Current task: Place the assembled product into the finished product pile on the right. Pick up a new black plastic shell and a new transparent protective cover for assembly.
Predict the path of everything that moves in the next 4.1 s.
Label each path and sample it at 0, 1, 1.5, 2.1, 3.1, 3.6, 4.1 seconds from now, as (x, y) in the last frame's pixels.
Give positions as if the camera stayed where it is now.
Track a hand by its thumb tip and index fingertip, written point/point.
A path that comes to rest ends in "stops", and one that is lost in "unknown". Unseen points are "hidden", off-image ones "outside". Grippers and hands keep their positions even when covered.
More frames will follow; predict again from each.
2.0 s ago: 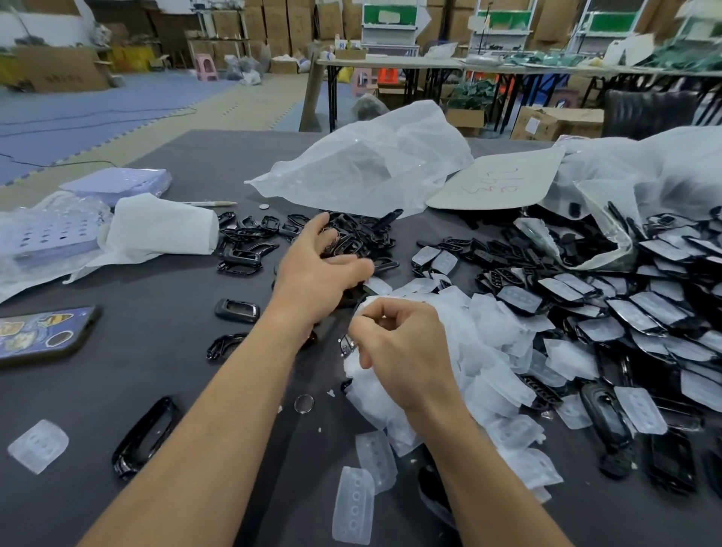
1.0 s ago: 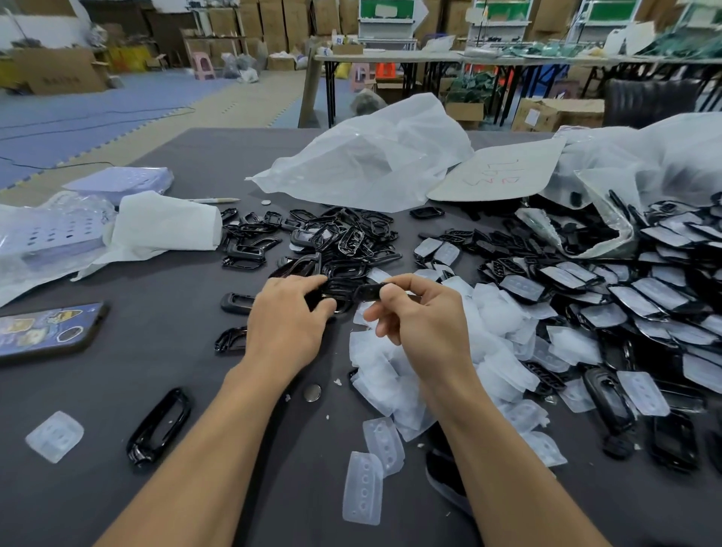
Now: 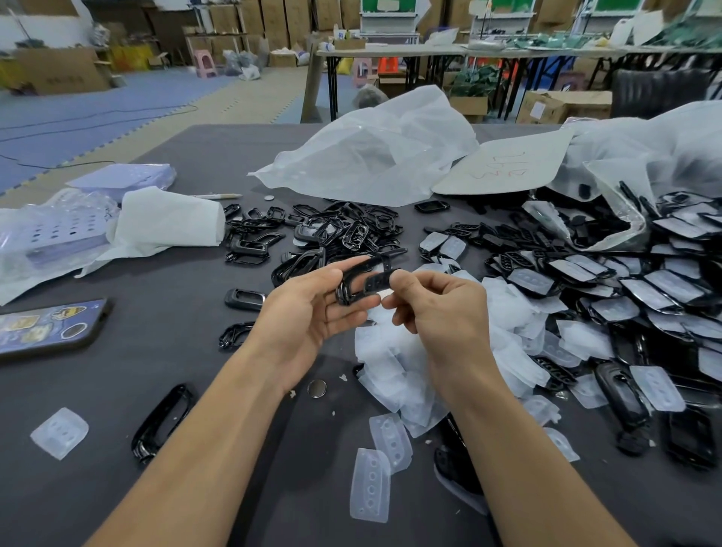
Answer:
black plastic shell: (362, 280) (357, 275) (359, 278) (361, 291) (376, 295) (374, 286) (374, 283)
small black button insert: (378, 282) (401, 277) (389, 286) (371, 296) (381, 293) (376, 285) (376, 282)
left hand: (335, 274)/(369, 259) (328, 268)/(350, 263) (336, 268)/(355, 269) (348, 278)/(370, 280) (363, 301)/(373, 296) (366, 289)/(367, 283) (366, 291)/(371, 283)
right hand: (393, 275)/(391, 291) (412, 277)/(405, 277) (394, 294)/(375, 281) (384, 291)/(377, 285) (397, 277)/(383, 297) (380, 291)/(379, 298) (398, 276)/(394, 284)

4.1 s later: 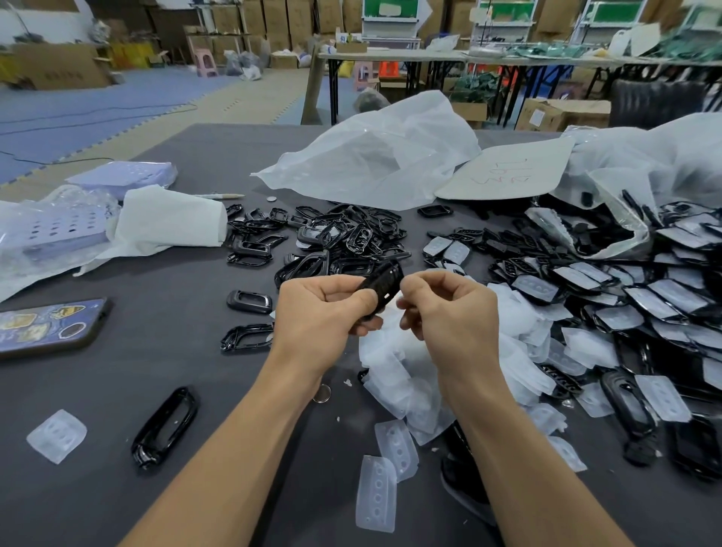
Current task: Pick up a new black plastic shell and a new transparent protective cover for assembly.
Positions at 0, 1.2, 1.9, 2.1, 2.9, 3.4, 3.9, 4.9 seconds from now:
black plastic shell: (380, 286) (344, 295) (345, 296) (350, 297) (370, 291) (362, 299) (366, 303) (372, 304)
small black button insert: (382, 286) (345, 295) (346, 296) (351, 297) (371, 289) (368, 296) (366, 303) (372, 304)
translucent protective cover: hidden hidden (413, 288) (386, 298) (381, 314) (373, 315) (407, 294) (397, 290)
left hand: (372, 295)/(378, 287) (346, 291)/(357, 286) (343, 292)/(342, 282) (348, 286)/(349, 278) (362, 292)/(369, 288) (357, 294)/(356, 287) (361, 301)/(361, 295) (372, 293)/(374, 280)
right hand: (405, 280)/(401, 289) (371, 331)/(377, 335) (412, 299)/(402, 278) (396, 299)/(385, 296) (379, 301)/(380, 309) (375, 307)/(373, 317) (408, 261)/(401, 286) (397, 291)/(393, 292)

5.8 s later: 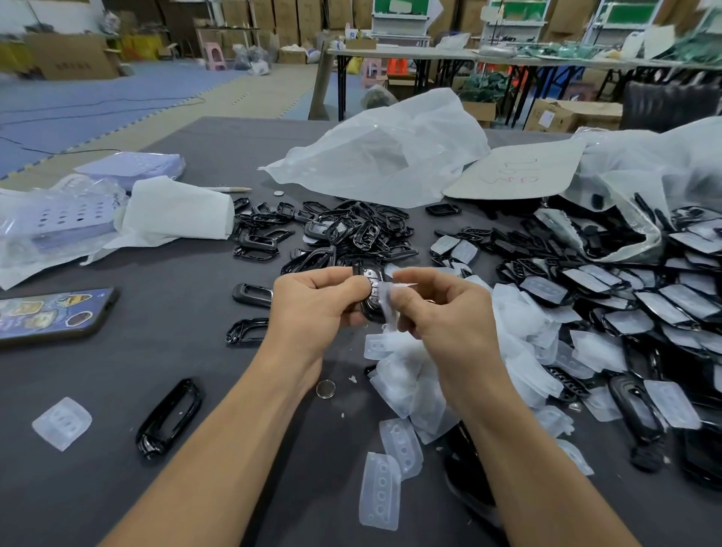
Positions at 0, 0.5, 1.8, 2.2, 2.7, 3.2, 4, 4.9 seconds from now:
black plastic shell: (373, 293) (381, 304) (389, 298) (379, 296) (388, 292) (391, 291) (390, 298) (388, 298)
left hand: (371, 283)/(376, 278) (383, 295)/(376, 293) (379, 291)/(384, 285) (368, 286)/(372, 282) (378, 299)/(380, 290) (374, 296)/(377, 290) (376, 288)/(390, 291) (364, 305)/(377, 306)
right hand: (390, 292)/(389, 282) (398, 289)/(399, 289) (392, 296)/(391, 296) (382, 301)/(377, 285) (395, 296)/(394, 279) (412, 295)/(404, 280) (406, 297)/(398, 282) (390, 315)/(382, 276)

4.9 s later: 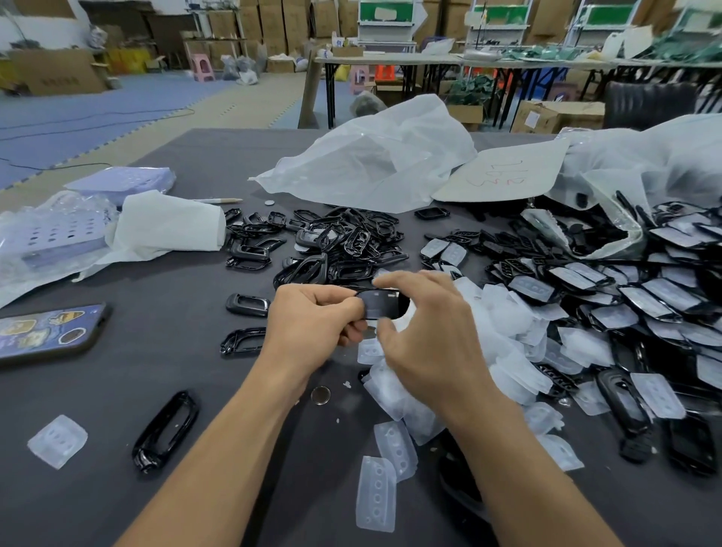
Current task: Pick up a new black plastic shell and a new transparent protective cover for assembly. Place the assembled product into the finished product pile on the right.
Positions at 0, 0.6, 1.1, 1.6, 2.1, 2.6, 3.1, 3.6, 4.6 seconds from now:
black plastic shell: hidden (351, 295) (346, 299) (352, 304) (341, 296) (344, 296) (358, 297) (364, 287) (366, 291)
small black button insert: hidden hidden hidden hidden hidden hidden (379, 271) (373, 288) (364, 302)
left hand: (356, 311)/(369, 312) (335, 312)/(343, 250) (328, 289)/(333, 279) (368, 311)/(367, 290) (339, 287)/(341, 284) (343, 284)/(346, 279) (352, 298)/(363, 286) (359, 292)/(382, 278) (359, 286)/(372, 282)
right hand: (381, 320)/(373, 282) (477, 292)/(490, 243) (396, 311)/(389, 308) (367, 284)/(370, 301) (435, 252)/(420, 243) (483, 237)/(477, 235) (373, 270)/(380, 265) (382, 279)/(383, 289) (380, 291)/(378, 295)

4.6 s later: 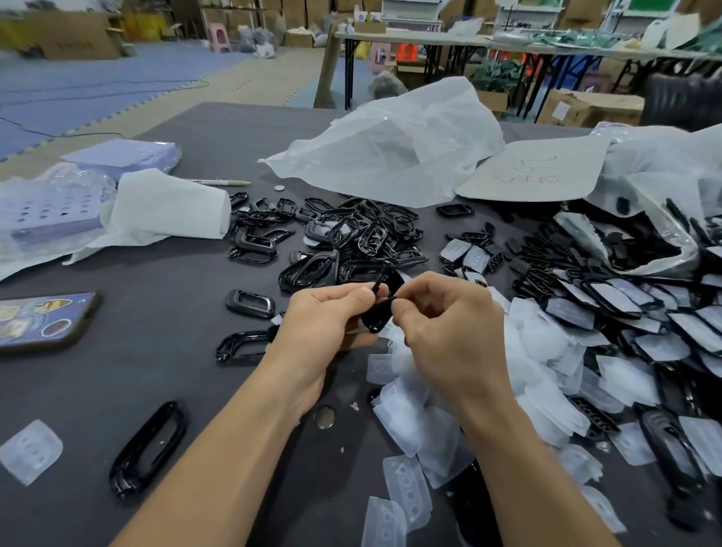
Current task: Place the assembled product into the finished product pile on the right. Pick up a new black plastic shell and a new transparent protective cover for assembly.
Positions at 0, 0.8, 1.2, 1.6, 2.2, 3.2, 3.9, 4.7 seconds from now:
black plastic shell: (380, 300) (388, 309) (400, 297) (383, 295) (387, 297) (377, 308) (360, 298) (387, 307)
small black button insert: (378, 314) (389, 309) (400, 298) (383, 295) (387, 295) (379, 309) (362, 298) (389, 307)
translucent protective cover: hidden hidden hidden hidden hidden hidden (426, 301) (439, 274)
left hand: (372, 294)/(387, 291) (381, 320)/(401, 300) (385, 309)/(394, 294) (361, 294)/(376, 276) (375, 301)/(388, 292) (365, 292)/(374, 294) (348, 287)/(351, 282) (379, 299)/(380, 300)
right hand: (397, 301)/(394, 307) (390, 293)/(404, 295) (410, 292)/(408, 291) (390, 301)/(387, 308) (392, 299)/(385, 318) (425, 304)/(419, 317) (431, 288)/(428, 302) (471, 269)/(460, 279)

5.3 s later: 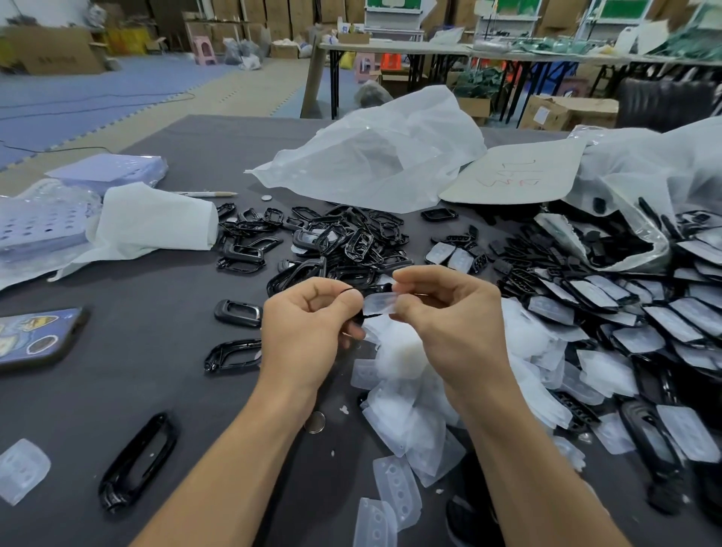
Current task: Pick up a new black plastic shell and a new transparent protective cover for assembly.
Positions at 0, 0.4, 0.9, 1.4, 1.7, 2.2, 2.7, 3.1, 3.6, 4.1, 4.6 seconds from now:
black plastic shell: (367, 297) (364, 291) (354, 289) (364, 295) (370, 304) (370, 299) (379, 309) (381, 305) (383, 302) (382, 305) (381, 308)
small black button insert: (368, 302) (363, 296) (357, 289) (366, 295) (370, 304) hidden hidden hidden hidden hidden hidden
translucent protective cover: (381, 303) (387, 298) (413, 270) (402, 277) (391, 295) (375, 307) (373, 316) (378, 306) (382, 302) (381, 304) (379, 308)
translucent protective cover: (378, 305) (380, 301) (350, 349) stops
left hand: (355, 296)/(360, 296) (355, 291)/(358, 292) (342, 287)/(341, 287) (343, 289)/(350, 287) (360, 293)/(362, 284) (363, 296)/(371, 287) (367, 303)/(379, 296) (361, 308)/(370, 292) (355, 306)/(379, 297) (358, 301)/(368, 296) (359, 314)/(380, 306)
right hand: (398, 302)/(392, 279) (392, 315)/(385, 274) (402, 284)/(390, 290) (395, 279)/(392, 290) (382, 288)/(378, 287) (373, 299)/(376, 300) (370, 313)/(371, 310) (388, 292)/(390, 278) (403, 295)/(394, 290) (391, 302)/(388, 293) (391, 303)/(389, 296)

